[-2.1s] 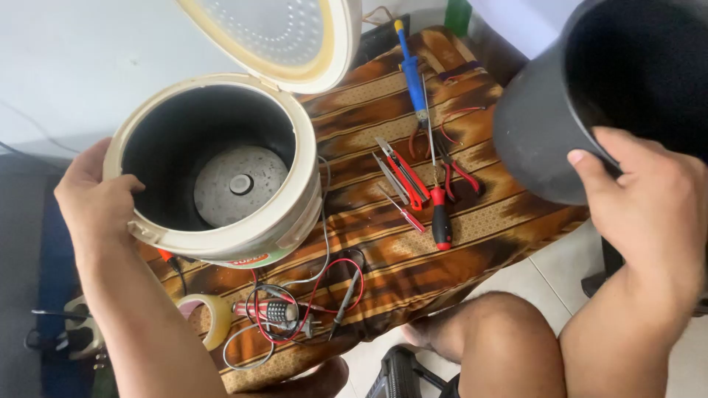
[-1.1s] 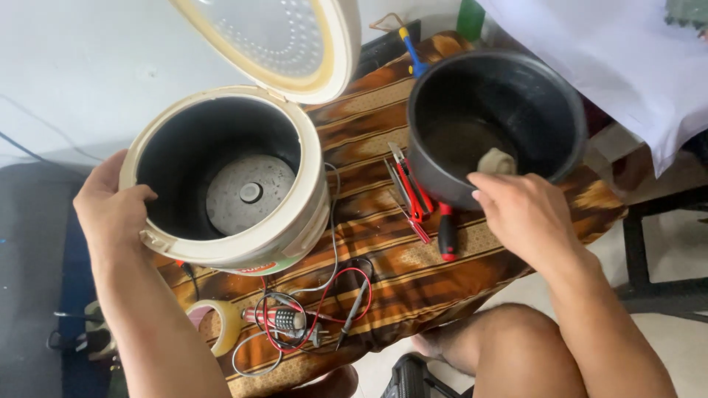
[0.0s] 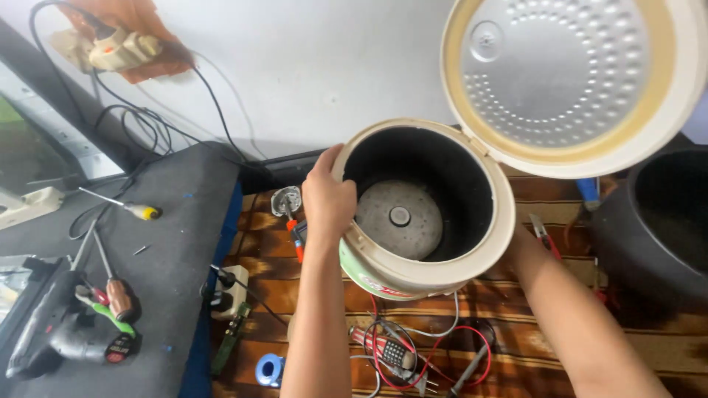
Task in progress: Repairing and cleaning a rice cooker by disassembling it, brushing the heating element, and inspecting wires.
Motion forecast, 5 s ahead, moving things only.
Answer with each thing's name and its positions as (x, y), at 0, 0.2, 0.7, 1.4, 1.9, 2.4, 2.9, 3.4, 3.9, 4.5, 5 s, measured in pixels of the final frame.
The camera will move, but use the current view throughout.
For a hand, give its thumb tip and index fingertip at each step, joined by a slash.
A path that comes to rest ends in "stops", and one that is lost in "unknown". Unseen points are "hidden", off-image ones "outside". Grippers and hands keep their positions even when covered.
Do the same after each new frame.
green and cream rice cooker: (421, 210) (424, 209) (419, 214) (416, 222) (423, 224) (435, 226) (451, 229) (446, 235) (459, 244) (456, 244) (463, 243)
orange-handled paintbrush: hidden hidden (595, 249) (431, 197) (460, 214) (402, 265) (441, 194) (455, 246) (400, 243) (420, 267) (426, 277)
left hand: (342, 184)/(342, 144) (341, 185)/(340, 144) (355, 192)/(350, 147) (361, 203)/(355, 156) (356, 207)/(352, 160) (358, 212)/(358, 161) (371, 224)/(371, 166) (363, 234)/(364, 173) (366, 241)/(374, 176) (365, 243)/(371, 179) (370, 241)/(376, 180)
right hand: (524, 190)/(524, 179) (532, 186)/(539, 172) (598, 199)/(592, 203) (449, 212)/(445, 200) (462, 212)/(477, 213) (399, 277)/(401, 278) (446, 205)/(451, 205) (450, 254)/(472, 260) (388, 253)/(392, 254) (412, 275)/(432, 278) (408, 275)/(437, 291)

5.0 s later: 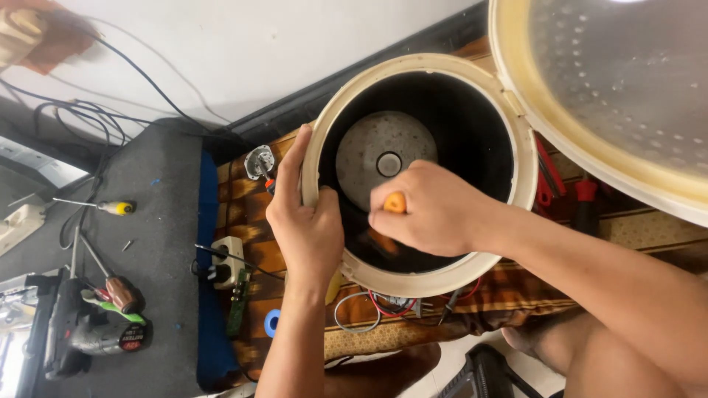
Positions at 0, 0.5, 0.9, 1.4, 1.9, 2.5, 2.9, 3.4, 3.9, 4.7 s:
green and cream rice cooker: (418, 175) (414, 175) (413, 166) (414, 165) (400, 163) (414, 167) (413, 172) (414, 176) (409, 181) (406, 183)
orange-handled paintbrush: (389, 219) (407, 189) (373, 199) (380, 154) (369, 190) (381, 108) (440, 61) (387, 82) (402, 111) (426, 172)
left hand: (319, 196)/(302, 126) (315, 192)/(296, 123) (319, 176)/(295, 121) (318, 155)/(298, 119) (280, 147)/(281, 119) (296, 146)/(292, 112) (295, 147)/(291, 112) (294, 150)/(291, 114) (320, 154)/(292, 118) (314, 194)/(291, 135)
right hand: (370, 221)/(404, 231) (405, 198)/(433, 202) (356, 205)/(388, 221) (381, 123)/(361, 151) (341, 195)/(353, 211) (368, 104)/(364, 106) (425, 61)/(427, 56) (378, 95)/(376, 88) (393, 123)/(389, 116) (424, 178)/(440, 180)

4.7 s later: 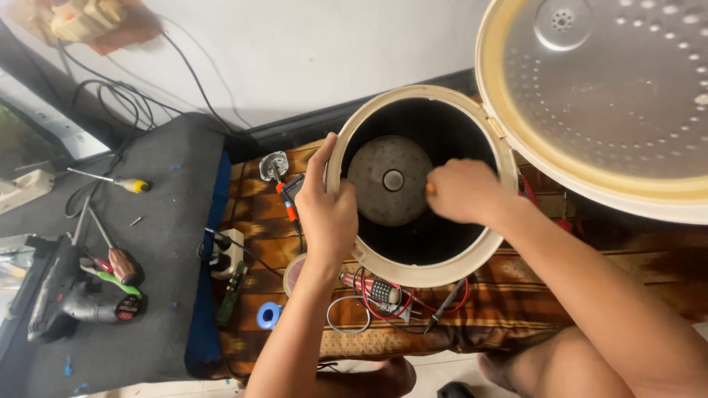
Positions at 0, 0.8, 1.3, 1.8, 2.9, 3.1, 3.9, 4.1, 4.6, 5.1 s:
green and cream rice cooker: (419, 186) (423, 186) (424, 188) (425, 190) (428, 194) (428, 192) (424, 194) (421, 189) (389, 149) (406, 145)
orange-handled paintbrush: (430, 189) (401, 192) (439, 167) (426, 191) (441, 187) (443, 170) (461, 178) (476, 168) (456, 166) (416, 186)
left hand: (340, 184)/(332, 131) (343, 184)/(334, 130) (349, 191)/(341, 137) (348, 190)/(340, 136) (352, 194)/(346, 140) (353, 194)/(349, 139) (356, 190)/(335, 138) (338, 190)/(336, 134) (350, 168)/(346, 120) (370, 172)/(386, 138)
right hand: (428, 192)/(441, 198) (391, 196)/(384, 196) (437, 176)/(444, 168) (430, 201)/(437, 205) (433, 187)/(448, 200) (439, 180)/(448, 184) (457, 192)/(453, 181) (470, 192)/(459, 173) (449, 184)/(447, 166) (401, 188)/(413, 186)

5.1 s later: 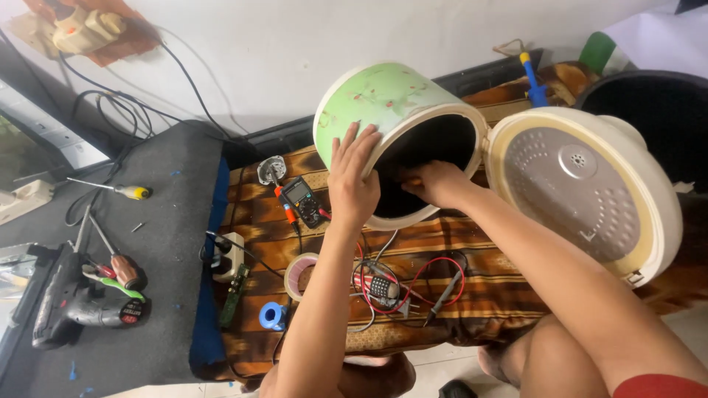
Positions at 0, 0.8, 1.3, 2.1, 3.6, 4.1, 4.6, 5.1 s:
orange-handled paintbrush: (412, 182) (413, 180) (436, 156) (415, 176) (404, 181) (418, 153) (410, 178) (424, 166)
right hand: (397, 184)/(409, 182) (402, 185)/(405, 174) (419, 156)/(429, 148) (407, 181)/(405, 173) (387, 188)/(395, 185) (390, 157)/(399, 175) (397, 182)/(406, 191) (405, 173)/(408, 166)

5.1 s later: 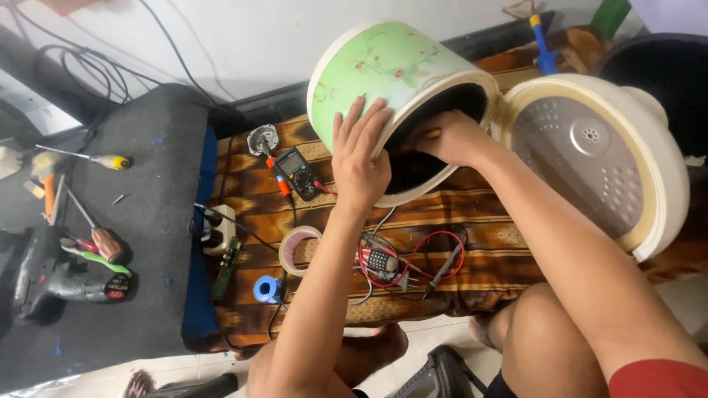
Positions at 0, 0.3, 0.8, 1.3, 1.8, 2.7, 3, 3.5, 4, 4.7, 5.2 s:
green and cream rice cooker: (402, 111) (397, 110) (397, 109) (397, 110) (394, 111) (389, 111) (391, 112) (401, 109) (420, 116) (439, 119) (436, 115)
orange-handled paintbrush: (427, 136) (424, 142) (428, 149) (443, 151) (437, 146) (455, 184) (432, 189) (452, 128) (441, 133) (429, 102) (438, 100)
left hand: (373, 145)/(391, 111) (372, 146)/(390, 110) (374, 143)/(392, 106) (375, 136)/(396, 96) (377, 133)/(397, 94) (387, 132)/(404, 89) (382, 136)/(393, 85) (412, 120)/(388, 78) (403, 120)/(394, 80) (420, 126)/(403, 79) (426, 132)/(406, 82)
right hand: (407, 143)/(409, 135) (406, 157)/(412, 145) (411, 157)/(415, 143) (427, 161)/(438, 159) (429, 158)/(435, 149) (437, 187)/(447, 202) (419, 195)/(414, 184) (445, 142)/(450, 131) (435, 132)/(434, 125) (408, 94)/(398, 107) (424, 92)/(423, 89)

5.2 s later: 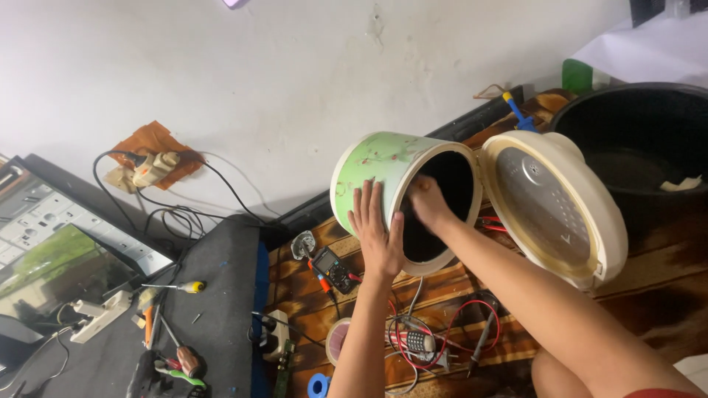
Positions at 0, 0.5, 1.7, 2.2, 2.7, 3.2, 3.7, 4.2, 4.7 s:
green and cream rice cooker: (406, 200) (403, 198) (404, 202) (406, 198) (404, 199) (396, 197) (391, 199) (388, 202) (385, 202)
orange-handled paintbrush: (421, 185) (428, 175) (436, 198) (413, 224) (424, 208) (421, 221) (428, 214) (435, 231) (443, 195)
left hand: (401, 214)/(379, 183) (400, 215)/(378, 185) (396, 219)/(373, 191) (394, 223)/(372, 194) stops
right hand: (408, 182)/(409, 180) (423, 182)/(419, 189) (433, 203)/(437, 205) (412, 223)/(409, 224) (414, 209)/(419, 219) (411, 219)/(418, 235) (416, 202)/(428, 221) (421, 217)/(431, 232) (431, 197)/(445, 199)

